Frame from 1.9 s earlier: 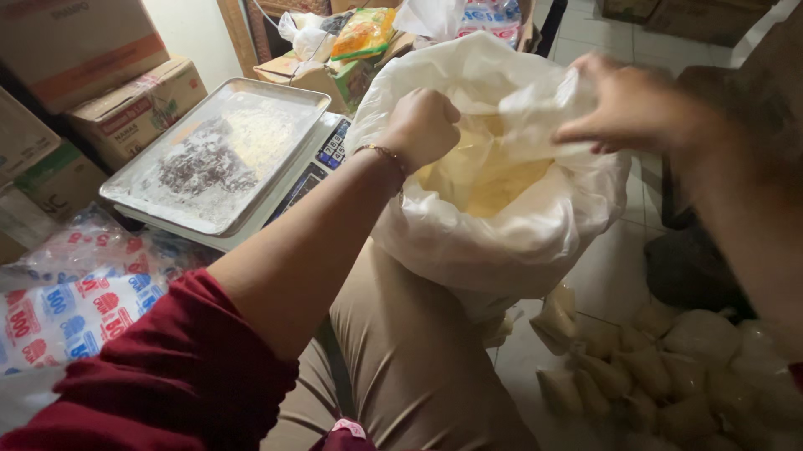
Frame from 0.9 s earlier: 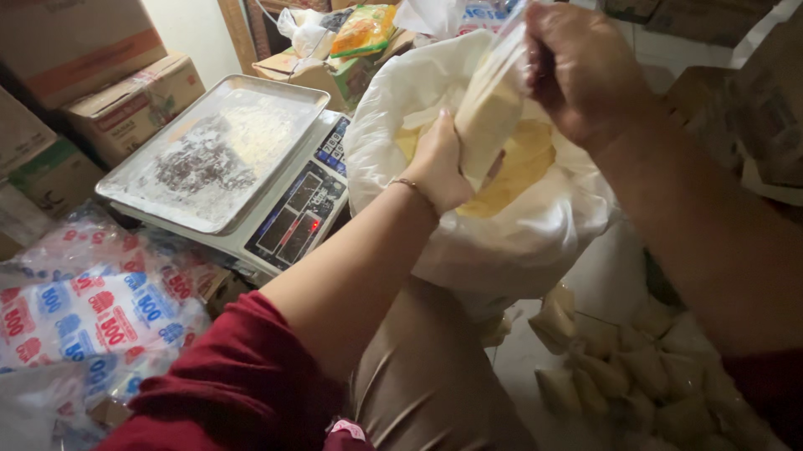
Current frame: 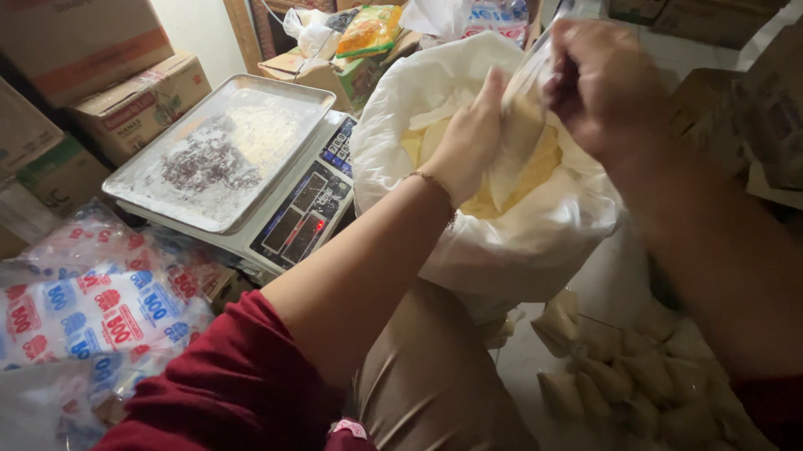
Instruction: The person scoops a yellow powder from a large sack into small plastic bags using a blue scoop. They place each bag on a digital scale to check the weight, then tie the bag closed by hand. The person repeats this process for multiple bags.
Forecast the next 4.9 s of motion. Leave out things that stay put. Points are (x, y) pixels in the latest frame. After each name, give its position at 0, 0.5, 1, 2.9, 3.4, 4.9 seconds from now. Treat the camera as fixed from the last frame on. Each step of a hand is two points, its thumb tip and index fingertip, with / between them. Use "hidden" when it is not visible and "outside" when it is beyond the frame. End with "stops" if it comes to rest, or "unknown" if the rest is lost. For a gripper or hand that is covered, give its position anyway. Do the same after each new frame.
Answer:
small clear plastic bag of yellow powder: (518, 132) (502, 100) (364, 70) (208, 155) (212, 161) (212, 161)
left hand: (492, 79)/(516, 108) (458, 87)/(491, 108) (361, 100)/(355, 89) (213, 184)/(178, 122) (339, 146)/(330, 101) (289, 278)/(289, 254)
right hand: (563, 28)/(568, 51) outside/(571, 8) outside (254, 120)/(259, 114) (444, 121)/(448, 148) (446, 194)/(447, 193)

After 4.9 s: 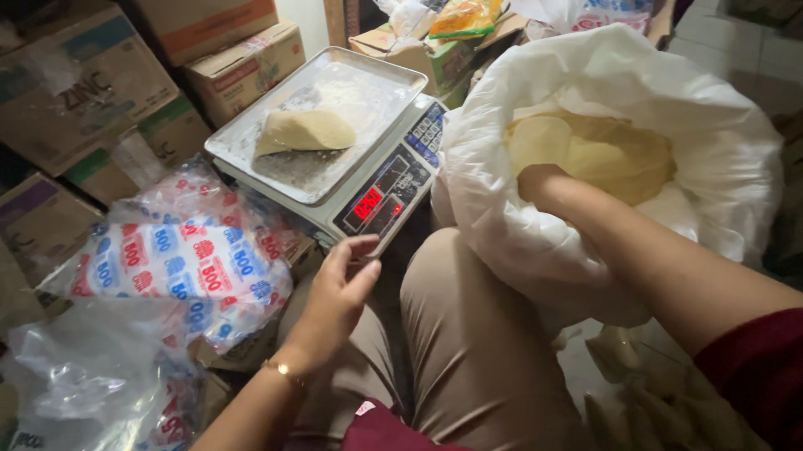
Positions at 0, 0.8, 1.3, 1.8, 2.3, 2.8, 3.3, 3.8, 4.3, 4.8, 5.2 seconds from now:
blue plastic scoop: hidden (536, 154) (611, 88) (408, 104) (378, 130) (360, 142) (377, 147) (388, 152) (402, 130) (583, 77) (562, 164)
left hand: (377, 265)/(378, 240) (361, 313)/(366, 277) (363, 309)/(365, 278) (362, 303)/(365, 279) (357, 301)/(360, 283) (358, 304)/(360, 286) (360, 305)/(361, 287) (360, 305)/(361, 289) (358, 306)/(360, 289) (364, 299)/(363, 288) (363, 299)/(363, 290)
right hand: (526, 196)/(527, 195) (565, 166)/(566, 161) (656, 111)/(658, 112) (449, 117)/(439, 107) (418, 122)/(416, 126) (396, 149)/(384, 151) (412, 172)/(401, 166) (429, 187)/(416, 178) (435, 171)/(427, 158) (628, 131)/(615, 118) (600, 202)/(597, 179)

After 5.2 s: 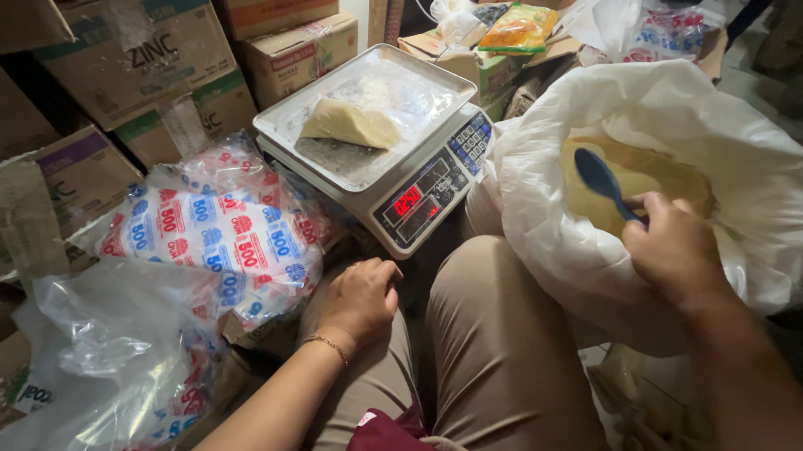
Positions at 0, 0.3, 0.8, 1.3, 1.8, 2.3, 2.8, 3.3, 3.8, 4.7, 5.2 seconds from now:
blue plastic scoop: (604, 180) (585, 190) hidden hidden hidden hidden hidden hidden hidden hidden hidden
right hand: (638, 222)/(636, 199) (629, 199)/(637, 182) (593, 195)/(592, 188) (561, 217)/(560, 221) (590, 189)/(580, 197) (598, 101)/(574, 109) (464, 112)/(445, 116) (442, 101)/(433, 118) (398, 79)/(389, 106) (447, 136)/(454, 128) (575, 143)/(572, 143)

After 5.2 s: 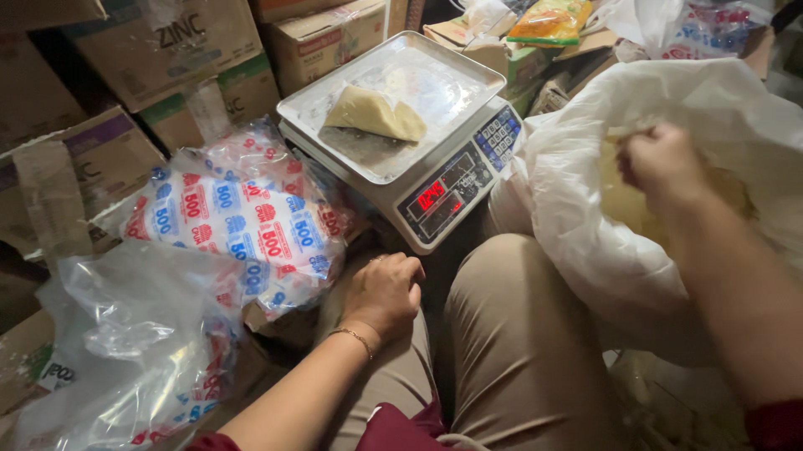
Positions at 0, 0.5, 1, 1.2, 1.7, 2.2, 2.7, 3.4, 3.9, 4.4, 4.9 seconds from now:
right hand: (616, 144)/(612, 144) (574, 199)/(565, 206) (595, 202)/(590, 202) (608, 181)/(603, 192) (643, 88)/(623, 92) (507, 80)/(487, 86) (445, 87)/(426, 100) (565, 79)/(558, 65) (638, 148)/(631, 151) (570, 209)/(566, 203) (593, 196)/(596, 188)

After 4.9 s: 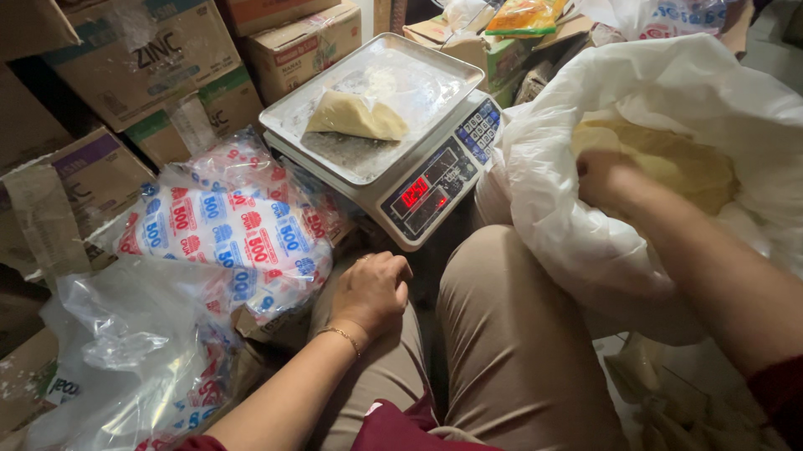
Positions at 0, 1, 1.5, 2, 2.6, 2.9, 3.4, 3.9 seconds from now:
small clear plastic bag of yellow powder: (356, 116) (356, 116) (357, 98) (354, 113) (334, 281) (350, 312) (342, 327) (350, 327)
left hand: (403, 283)/(402, 279) (397, 282)/(400, 276) (398, 283)/(399, 280) (382, 270)/(352, 229) (300, 273)/(285, 260) (314, 311)/(289, 302) (325, 324)/(291, 307) (325, 317)/(293, 304)
right hand: (576, 184)/(579, 176) (406, 121)/(411, 122) (380, 32)/(381, 44) (373, 22)/(384, 29) (356, 254)/(354, 252) (390, 290)/(382, 278) (397, 292)/(404, 280) (397, 286)/(405, 276)

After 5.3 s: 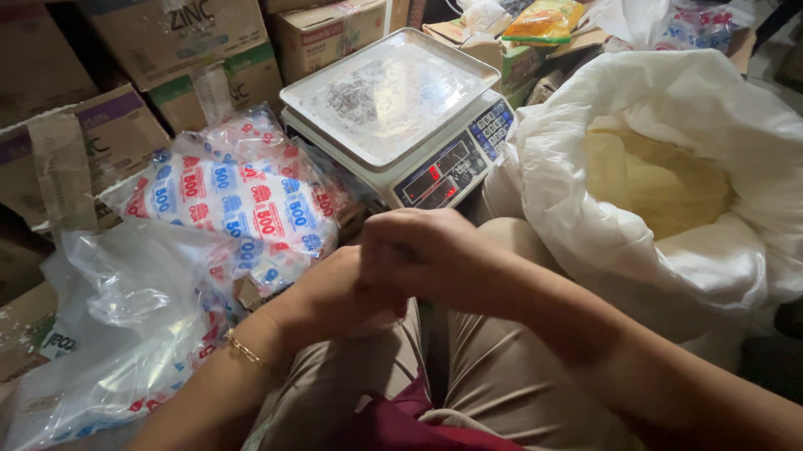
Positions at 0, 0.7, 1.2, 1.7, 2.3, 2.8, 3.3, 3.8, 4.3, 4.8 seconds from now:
small clear plastic bag of yellow powder: (376, 316) (365, 307) (397, 295) hidden hidden (379, 283) (372, 302) (372, 301) (390, 213) (424, 285)
left hand: (398, 310)/(406, 283) (387, 266)/(401, 286) (416, 212)/(417, 240) (425, 239)/(433, 237) (448, 251)/(459, 255) (384, 250)/(388, 239) (392, 275)/(393, 290) (386, 274)/(388, 280) (391, 185)/(384, 183) (407, 201)/(409, 204)
right hand: (379, 277)/(378, 268) (401, 243)/(401, 242) (397, 284)/(375, 248) (396, 254)/(398, 245) (431, 251)/(387, 252) (365, 254)/(350, 245) (406, 220)/(397, 242) (404, 274)/(407, 268) (414, 226)/(411, 247) (410, 210)/(397, 211)

